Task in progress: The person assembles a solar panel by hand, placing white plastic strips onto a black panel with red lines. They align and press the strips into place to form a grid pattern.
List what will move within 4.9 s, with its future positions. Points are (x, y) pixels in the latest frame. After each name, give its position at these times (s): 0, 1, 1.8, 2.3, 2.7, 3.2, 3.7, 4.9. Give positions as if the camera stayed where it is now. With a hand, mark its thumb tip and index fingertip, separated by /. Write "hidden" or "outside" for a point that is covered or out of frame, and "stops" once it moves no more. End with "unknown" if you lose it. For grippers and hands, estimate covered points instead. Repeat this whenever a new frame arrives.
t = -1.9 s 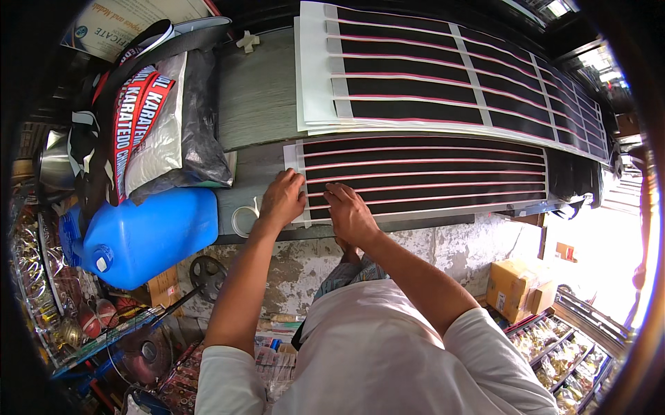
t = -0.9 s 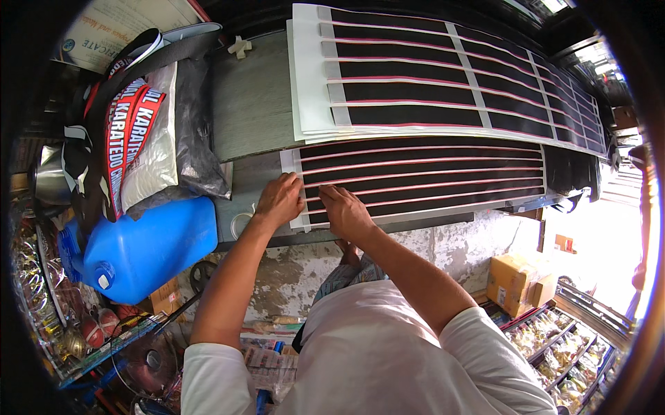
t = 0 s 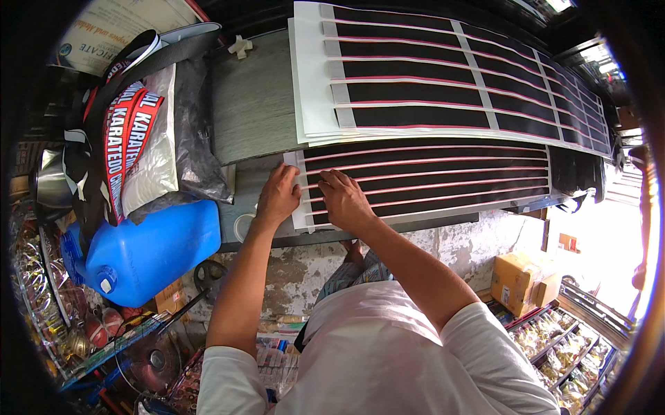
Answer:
left hand: (297, 187)/(296, 173) (305, 186)/(303, 178) (294, 192)/(296, 179) (291, 190)/(296, 176) (302, 172)/(302, 162) (300, 172)/(297, 165) (295, 170)/(293, 161) (298, 162)/(296, 142)
right hand: (327, 197)/(321, 183) (331, 199)/(321, 186) (332, 200)/(321, 185) (331, 200)/(321, 184) (329, 188)/(322, 170) stops

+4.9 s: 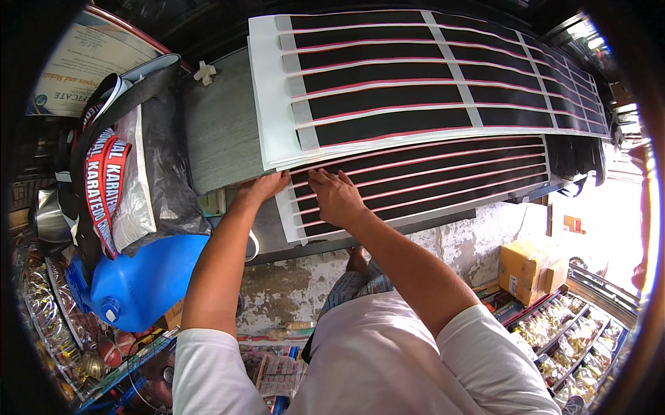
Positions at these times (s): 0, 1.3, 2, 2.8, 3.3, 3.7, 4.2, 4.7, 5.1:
left hand: (285, 173)/(282, 154) (275, 161)/(270, 153) (279, 162)/(275, 156) (275, 167)/(269, 159) (273, 168)/(271, 161) (283, 172)/(272, 159) (281, 167)/(274, 161) (297, 217)/(292, 209) (301, 230)/(294, 218)
right hand: (325, 199)/(312, 180) (428, 274)/(429, 259) (424, 272)/(425, 255) (428, 276)/(428, 265) (427, 272)/(427, 260) (423, 262)/(423, 247) (423, 269)/(424, 254) stops

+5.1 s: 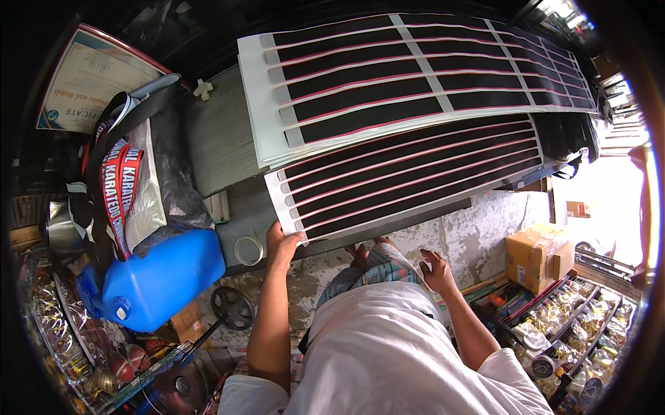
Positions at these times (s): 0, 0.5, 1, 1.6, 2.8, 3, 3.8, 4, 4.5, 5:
black panel sheet with red and white stripes: (412, 173) (414, 176) (414, 176) (415, 174) (437, 163) (433, 157) (428, 155) (418, 161) (423, 157) (410, 157)
left hand: (303, 233)/(296, 223) (303, 235)/(289, 220) (311, 247)/(310, 235) (305, 241)/(306, 232) (283, 211)/(291, 205) (279, 204)/(288, 198) (307, 215)/(315, 208) (312, 221)/(317, 213) (308, 211)/(316, 210) (287, 232)/(291, 231)
right hand: (422, 265)/(422, 252) (425, 264)/(425, 251) (425, 264)/(425, 252) (425, 265)/(425, 253) (462, 197)/(457, 192) (503, 183)/(502, 180) (527, 165)/(523, 163) (523, 168)/(520, 169) (524, 157)/(521, 157) (526, 158)/(525, 155)

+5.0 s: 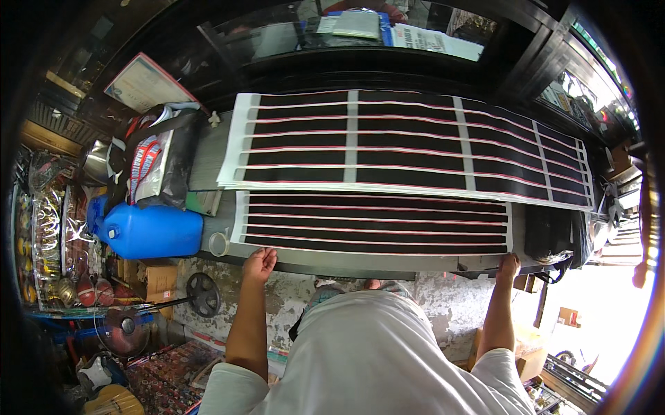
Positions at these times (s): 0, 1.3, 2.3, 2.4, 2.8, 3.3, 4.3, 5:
black panel sheet with red and white stripes: (372, 221) (336, 222) stops
roll of white tape: (218, 244) (286, 295) (295, 284) (295, 284) (291, 282) (291, 285) (275, 287) (293, 274)
left hand: (259, 248)/(262, 248) (276, 298)/(278, 283) (286, 285)/(291, 289) (286, 286)/(291, 289) (282, 285)/(287, 283) (282, 288)/(286, 287) (266, 289)/(270, 286) (283, 280)/(289, 283)
right hand: (508, 253)/(509, 250) (274, 280)/(275, 272) (295, 208)/(293, 202) (291, 208)/(289, 202) (290, 208)/(288, 200) (283, 210)/(280, 206) (266, 218)/(265, 217) (303, 199)/(304, 196)

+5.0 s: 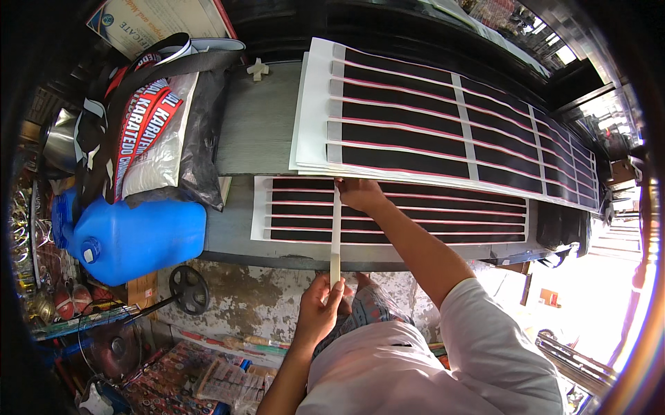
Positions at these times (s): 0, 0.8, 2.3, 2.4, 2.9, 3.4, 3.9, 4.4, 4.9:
roll of white tape: (335, 271) (338, 247) (335, 255) (333, 246) (332, 238) (327, 233) (326, 298) (310, 341) (322, 333)
left hand: (342, 283)/(344, 285) (343, 253)/(347, 256) (337, 242)/(342, 263) (335, 231)/(342, 254) (332, 214)/(339, 234) (330, 211)/(334, 233) (327, 290)/(335, 296) (309, 339)/(316, 340) (326, 329)/(331, 328)
right hand: (338, 181)/(338, 177) (334, 162)/(337, 142) (342, 148)/(346, 143) (342, 147)/(346, 142) (341, 198)/(338, 186) (338, 196)/(335, 183) (365, 217)/(356, 224) (348, 244)/(343, 248) (352, 212)/(352, 214)

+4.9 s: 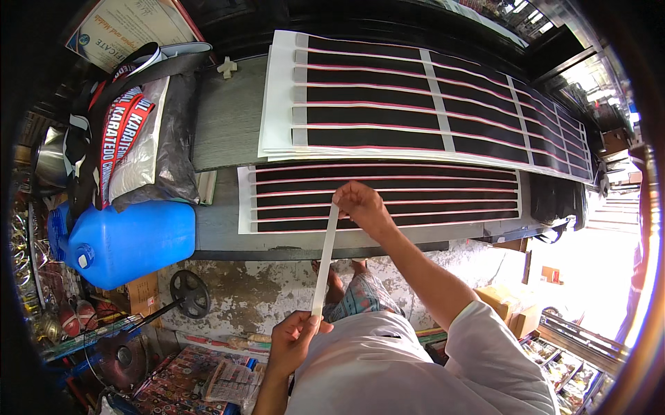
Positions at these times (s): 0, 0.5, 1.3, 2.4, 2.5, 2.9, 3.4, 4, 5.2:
roll of white tape: (314, 323) (341, 264) (337, 250) (331, 263) (332, 263) (332, 261) (331, 259) (333, 257) (339, 264)
left hand: (316, 318)/(322, 317) (341, 260)/(347, 264) (337, 239)/(343, 244) (332, 250)/(337, 270) (333, 249)/(338, 270) (333, 248)/(338, 270) (332, 246)/(339, 268) (335, 243)/(338, 267) (360, 260)/(357, 256)
right hand: (334, 198)/(335, 200) (339, 146)/(332, 136) (329, 153)/(334, 141) (325, 142)/(336, 125) (326, 142)/(336, 124) (330, 140)/(336, 127) (336, 168)/(342, 161) (336, 241)/(332, 231) (319, 246)/(312, 233)

